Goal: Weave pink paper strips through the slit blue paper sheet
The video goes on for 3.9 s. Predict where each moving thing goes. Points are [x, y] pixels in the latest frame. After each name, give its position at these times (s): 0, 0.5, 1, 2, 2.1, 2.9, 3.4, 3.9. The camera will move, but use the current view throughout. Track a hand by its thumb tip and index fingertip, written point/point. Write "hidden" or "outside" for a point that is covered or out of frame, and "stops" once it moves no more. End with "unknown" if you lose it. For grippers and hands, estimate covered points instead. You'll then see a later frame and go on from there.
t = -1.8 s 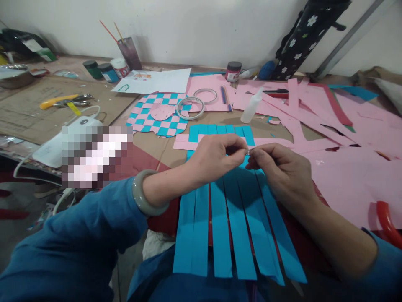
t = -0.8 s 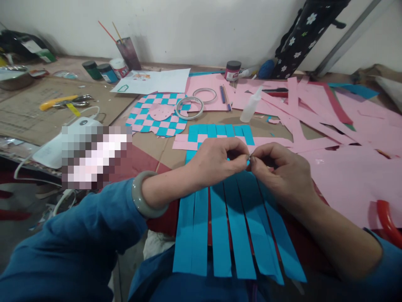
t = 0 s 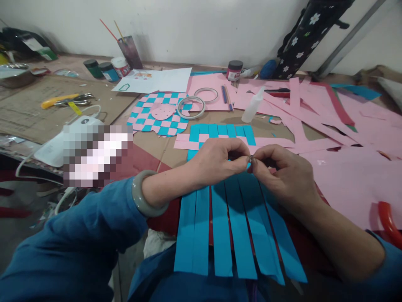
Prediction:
small white piece of double-sided tape: [251, 158] [250, 155] [251, 159] [251, 158] [252, 159] [251, 156] [250, 156] [265, 135]
left hand: [244, 161]/[248, 164] [245, 156]/[249, 162] [245, 159]/[249, 164] [245, 159]/[249, 164] [247, 160]/[250, 165] [245, 155]/[250, 161] [247, 155]/[248, 162] [239, 115]/[233, 129]
right hand: [254, 160]/[254, 164] [253, 154]/[249, 159] [255, 159]/[254, 165] [254, 159]/[253, 164] [255, 160]/[254, 165] [254, 154]/[246, 150] [252, 161]/[249, 162] [264, 137]/[263, 137]

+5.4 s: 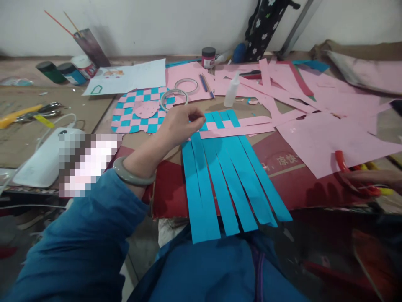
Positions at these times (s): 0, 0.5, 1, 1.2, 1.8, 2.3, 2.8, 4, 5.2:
small white piece of double-sided tape: hidden hidden [307, 149] [248, 140] [229, 127] [229, 134] [230, 136] stops
left hand: [201, 120]/[203, 122] [201, 120]/[203, 123] [223, 134]/[223, 137] [238, 143]/[240, 144] [223, 130]/[222, 134] [225, 137]/[228, 141] [227, 137]/[229, 144] stops

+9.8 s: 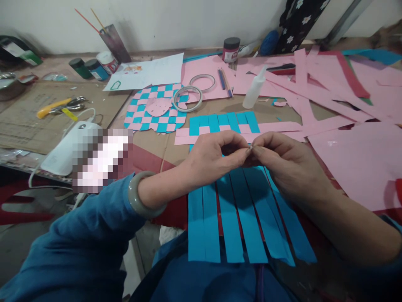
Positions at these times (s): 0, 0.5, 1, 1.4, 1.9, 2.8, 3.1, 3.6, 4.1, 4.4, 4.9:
left hand: [249, 150]/[247, 154] [244, 154]/[244, 159] [241, 155]/[242, 159] [242, 152]/[241, 157] [244, 154]/[241, 159] [242, 151]/[243, 156] [240, 154]/[242, 158] [244, 149]/[245, 151] [243, 147]/[246, 152] [242, 147]/[243, 152] [240, 150]/[241, 154]
right hand: [247, 148]/[253, 154] [247, 152]/[251, 159] [243, 151]/[251, 158] [246, 153]/[248, 159] [246, 154]/[248, 157] [248, 153]/[250, 156] [249, 151]/[251, 156] [243, 145]/[246, 152] stops

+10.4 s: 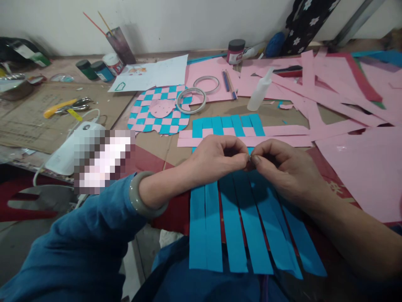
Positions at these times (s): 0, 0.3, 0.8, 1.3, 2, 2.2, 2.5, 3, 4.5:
small white piece of double-sided tape: [251, 156] [250, 157] [248, 156] [250, 156] [253, 151] [257, 142] [255, 144] [270, 129] hidden
left hand: [246, 159]/[246, 165] [246, 158]/[245, 164] [243, 157]/[244, 161] [244, 156]/[246, 161] [228, 137]/[229, 139] [217, 118]/[217, 123] [250, 146]/[246, 154] [188, 119]/[196, 118] [261, 209]/[264, 171]
right hand: [251, 157]/[254, 164] [252, 157]/[254, 163] [251, 153]/[248, 161] [255, 155]/[254, 161] [269, 135]/[270, 143] [272, 130]/[273, 139] [263, 136]/[266, 144] [275, 128]/[276, 135] [271, 140]/[265, 134]

